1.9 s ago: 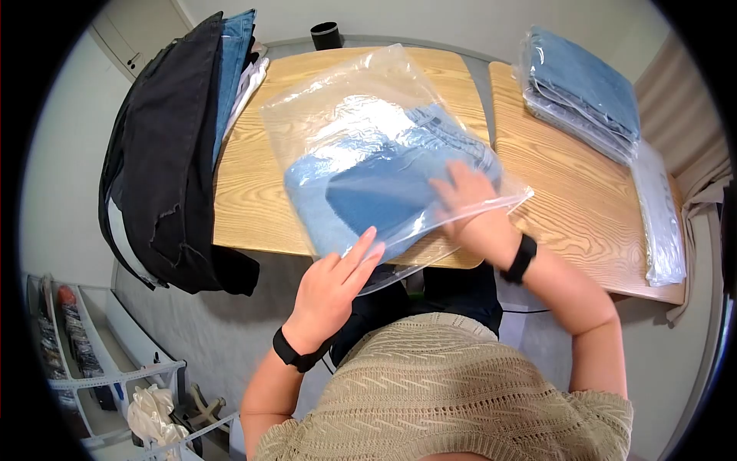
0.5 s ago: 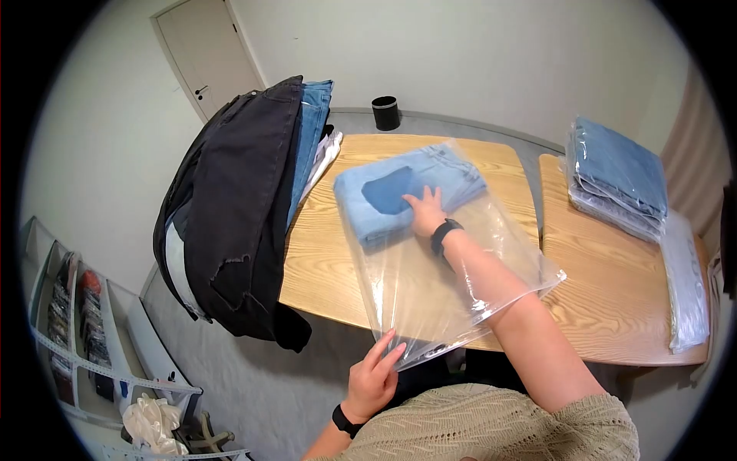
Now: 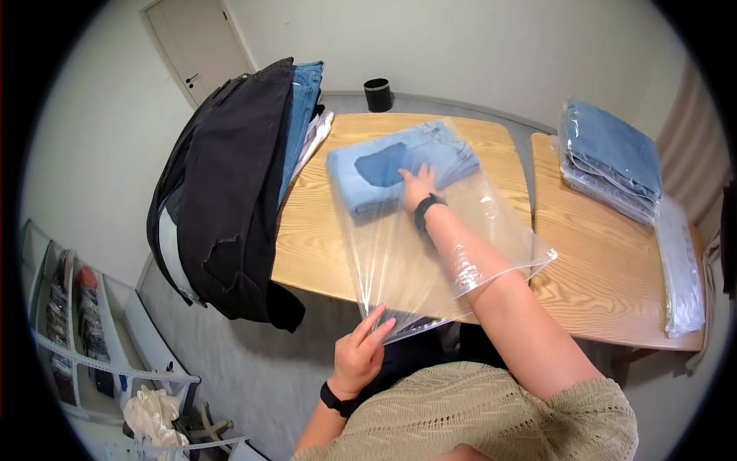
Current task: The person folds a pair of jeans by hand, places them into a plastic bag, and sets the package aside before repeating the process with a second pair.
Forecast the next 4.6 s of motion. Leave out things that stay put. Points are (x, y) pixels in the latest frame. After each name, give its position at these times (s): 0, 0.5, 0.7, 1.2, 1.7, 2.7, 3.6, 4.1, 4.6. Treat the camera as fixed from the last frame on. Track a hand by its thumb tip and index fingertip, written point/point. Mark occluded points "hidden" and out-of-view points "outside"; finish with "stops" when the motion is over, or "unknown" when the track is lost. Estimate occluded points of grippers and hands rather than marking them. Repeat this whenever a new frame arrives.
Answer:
folded light blue jeans with dark patch: (400, 165) (404, 168) (409, 173) (409, 173) (442, 223) (441, 242) (444, 230) (440, 244) (446, 239)
clear plastic zip bag: (424, 226) (424, 229) (421, 233) (429, 236) (453, 294) (447, 288) (442, 253) (440, 235) (444, 239)
left hand: (375, 338)/(392, 317) (371, 344)/(387, 325) (361, 344)/(372, 325) (349, 307)/(356, 316) (323, 338)/(327, 361) (373, 326)/(390, 306) (345, 238)/(367, 267) (348, 220)/(371, 273) (349, 265)/(356, 278)
right hand: (411, 184)/(400, 168) (408, 192)/(407, 171) (404, 231)/(406, 202) (544, 262)/(545, 270) (609, 300)/(598, 303) (533, 297)/(513, 281) (536, 236)/(533, 217) (532, 208)/(521, 228) (549, 248)/(541, 257)

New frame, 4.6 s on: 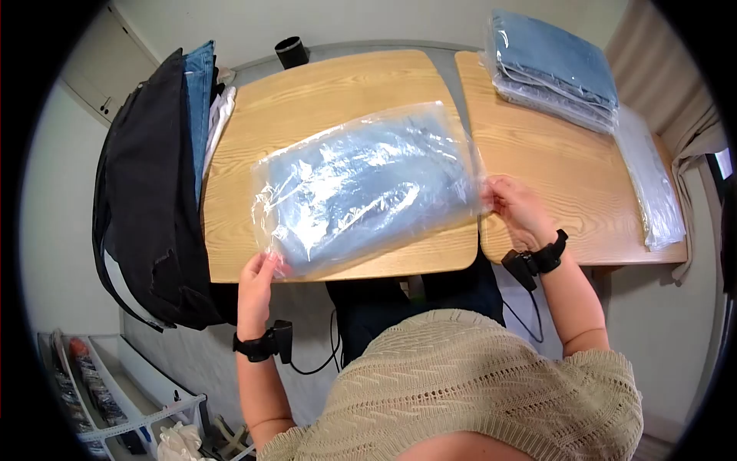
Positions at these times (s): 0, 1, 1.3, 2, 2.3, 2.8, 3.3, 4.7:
folded light blue jeans with dark patch: (368, 188) (374, 207) (374, 207) (374, 207) (374, 207) (374, 207) (374, 207) (354, 186)
clear plastic zip bag: (368, 188) (376, 202) (376, 202) (376, 202) (376, 202) (376, 202) (376, 202) (354, 185)
left hand: (269, 248)/(281, 258) (276, 250)/(247, 228) (360, 248)/(364, 208) unknown
right hand: (494, 173)/(486, 184) (384, 226)/(380, 195) (396, 217)/(391, 183) (397, 222)/(391, 188) (451, 196)/(450, 166) (376, 234)/(369, 203) (376, 231)/(374, 201) (470, 168)/(468, 119)

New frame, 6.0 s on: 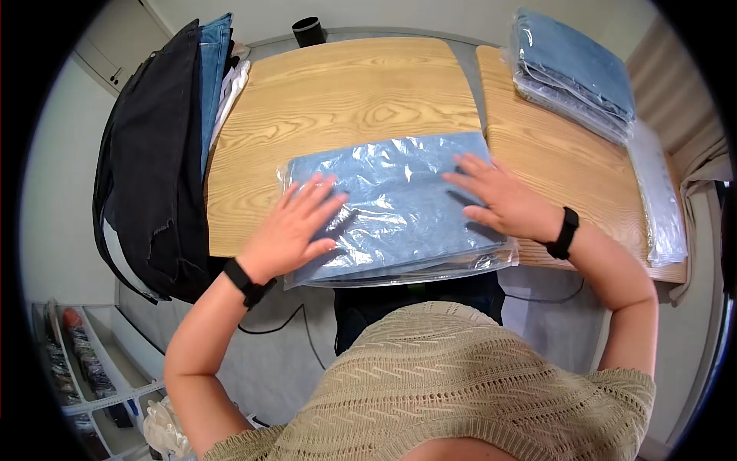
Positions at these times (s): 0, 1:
left hand: (331, 231)/(332, 184) (321, 218)/(325, 186)
right hand: (468, 205)/(453, 167) (476, 202)/(466, 176)

